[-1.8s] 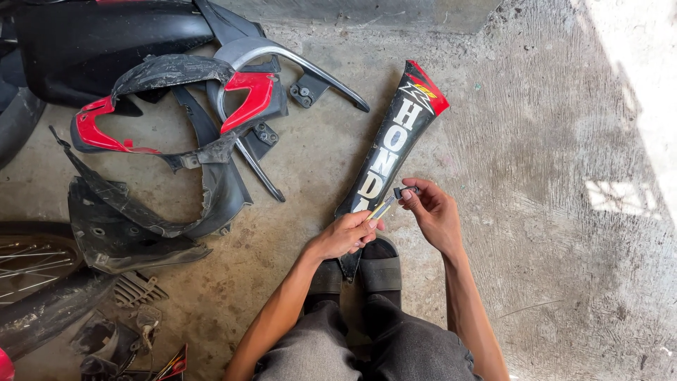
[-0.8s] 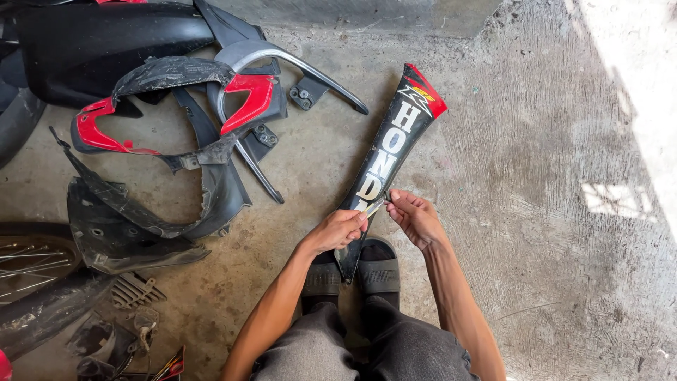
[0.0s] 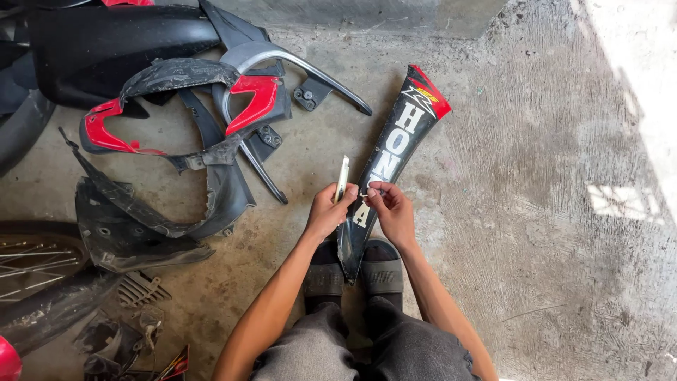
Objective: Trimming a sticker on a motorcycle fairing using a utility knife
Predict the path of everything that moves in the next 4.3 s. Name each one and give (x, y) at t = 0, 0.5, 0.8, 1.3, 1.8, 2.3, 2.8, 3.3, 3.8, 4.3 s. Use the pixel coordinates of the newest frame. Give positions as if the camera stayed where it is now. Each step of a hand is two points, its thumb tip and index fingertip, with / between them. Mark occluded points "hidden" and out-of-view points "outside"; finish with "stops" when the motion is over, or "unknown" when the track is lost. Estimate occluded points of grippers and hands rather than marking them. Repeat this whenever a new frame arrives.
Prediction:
yellow utility knife: (342, 181) (328, 183) (321, 181) (376, 189) (381, 198) (381, 201) (380, 202) (378, 203) stops
small black knife end cap: (373, 192) (377, 192) (384, 192) (410, 174) (414, 173) (409, 174) (409, 176) (406, 182) (404, 188) (402, 189)
left hand: (355, 189)/(353, 190) (337, 188)/(336, 191) (331, 188)/(332, 184) (379, 192)/(384, 205) (384, 200)/(387, 216) (386, 203)/(389, 218) (386, 206)/(389, 221) (381, 209)/(382, 225) (375, 212)/(374, 230) (373, 210)/(373, 226)
right hand: (371, 191)/(373, 185) (379, 190)/(379, 186) (386, 191)/(385, 186) (416, 177)/(418, 169) (424, 170)/(424, 156) (418, 171)/(421, 159) (416, 173)/(419, 161) (410, 180)/(409, 173) (407, 186)/(405, 181) (404, 187)/(404, 183)

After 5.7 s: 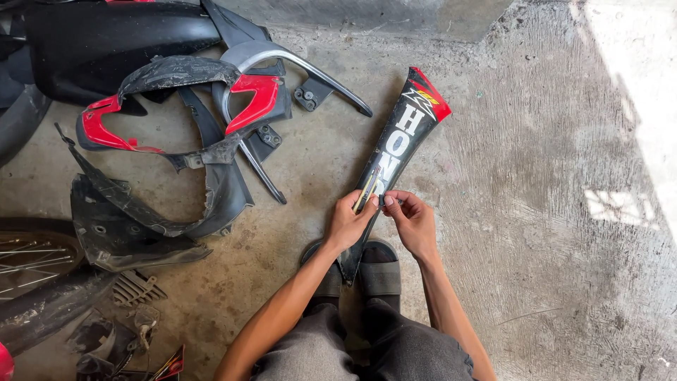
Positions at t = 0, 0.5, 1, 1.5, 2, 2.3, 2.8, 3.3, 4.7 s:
yellow utility knife: (364, 194) (333, 185) (333, 188) (378, 202) (381, 207) (381, 207) (379, 210) (376, 213) (321, 189)
small black knife end cap: (382, 200) (389, 198) (392, 194) (408, 179) (408, 185) (407, 188) (405, 192) (400, 200) (384, 202)
left hand: (377, 201)/(377, 203) (344, 194)/(345, 196) (340, 191)/(346, 186) (378, 213)/(386, 217) (379, 214)/(386, 221) (378, 215)/(384, 222) (378, 218)/(380, 229) (371, 217)/(371, 236) (332, 195)/(331, 195)
right hand: (387, 199)/(387, 194) (393, 197)/(391, 194) (397, 194)/(396, 189) (412, 180)/(413, 173) (412, 187)/(412, 182) (411, 189)/(411, 184) (406, 194)/(407, 188) (403, 199)/(397, 195) (385, 202)/(384, 196)

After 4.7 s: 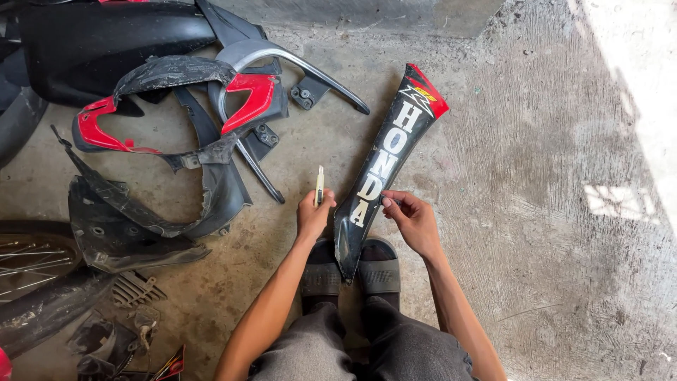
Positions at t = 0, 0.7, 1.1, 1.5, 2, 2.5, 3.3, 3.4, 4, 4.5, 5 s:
yellow utility knife: (319, 188) (356, 193) (374, 204) (374, 205) (375, 211) (351, 196) (359, 189) (352, 186) (345, 183) (357, 159) (360, 164)
small black knife end cap: (383, 200) (394, 191) (401, 182) (398, 185) (396, 193) (389, 196) (374, 198) (379, 195) (383, 199) (398, 193) (389, 201)
left hand: (330, 194)/(330, 194) (354, 200)/(363, 205) (371, 212)/(376, 224) (372, 213)/(377, 225) (370, 215)/(374, 229) (362, 199)/(365, 203) (367, 197)/(369, 201) (360, 197)/(363, 201) (336, 173)/(352, 172) (350, 149)/(361, 145) (354, 156)/(364, 150)
right hand: (383, 201)/(383, 194) (397, 191)/(396, 183) (404, 179)/(402, 174) (400, 182)/(398, 178) (399, 190)/(394, 189) (392, 194)/(389, 189) (377, 198)/(375, 194) (381, 196)/(379, 192) (387, 199)/(385, 189) (395, 205)/(397, 186) (388, 209)/(392, 194)

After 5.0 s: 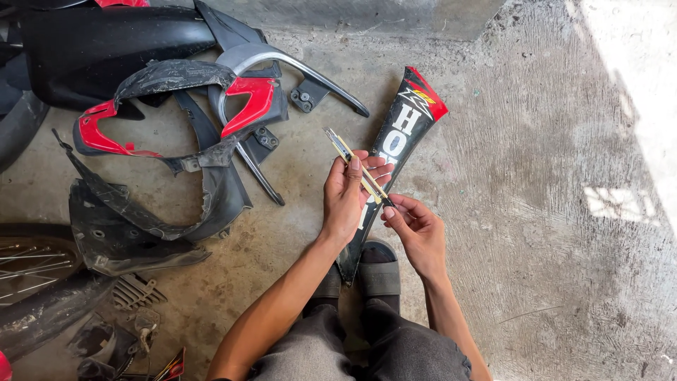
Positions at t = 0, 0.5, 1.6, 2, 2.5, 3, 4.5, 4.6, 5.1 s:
yellow utility knife: (359, 167) (362, 172) (359, 177) (374, 190) (384, 191) (386, 190) (384, 196) (383, 205) (364, 234)
left hand: (353, 159)/(363, 153) (358, 165)/(368, 161) (354, 172)/(372, 175) (378, 186)/(385, 183) (382, 191)/(393, 186) (389, 191)/(402, 200) (347, 198)/(341, 201) (343, 210)/(333, 189) (364, 242)/(342, 199)
right hand: (387, 211)/(391, 197) (385, 213)/(387, 200) (381, 213)/(384, 199) (382, 212)/(372, 207) (388, 206)/(375, 225) (391, 202)/(380, 231) (386, 208)/(383, 201) (382, 213)/(383, 203) (364, 240)/(364, 229)

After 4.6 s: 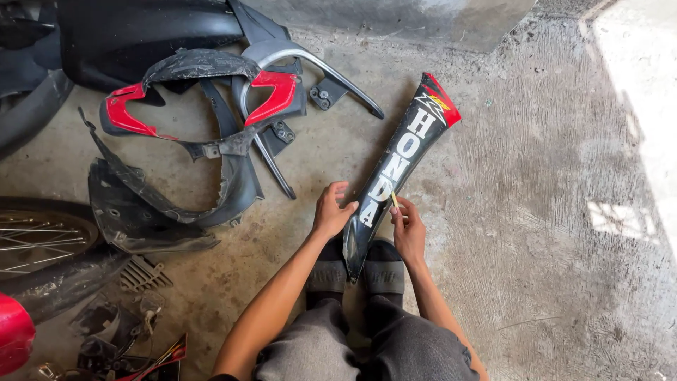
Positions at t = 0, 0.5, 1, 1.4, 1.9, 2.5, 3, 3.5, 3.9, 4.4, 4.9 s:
yellow utility knife: (395, 201) (374, 229) (375, 231) (377, 232) (377, 233) (377, 233) (379, 234) (393, 212) (384, 221) (379, 228) (380, 229)
left hand: (356, 204)/(346, 184) (374, 236)/(354, 195) (372, 231)/(354, 192) (372, 231)/(354, 194) (372, 231)/(355, 195) (370, 230)/(351, 199) (372, 230)/(351, 198) (372, 232)/(354, 193) (377, 230)/(354, 186) (373, 227)/(358, 187) (373, 223)/(358, 190)
right hand: (393, 209)/(395, 200) (374, 235)/(374, 225) (372, 235)/(373, 225) (372, 234)/(372, 228) (370, 233)/(371, 228) (370, 233)/(372, 230) (373, 234)/(373, 230) (396, 223)/(387, 215) (385, 226)/(384, 212) (375, 230)/(374, 223) (375, 229)/(374, 227)

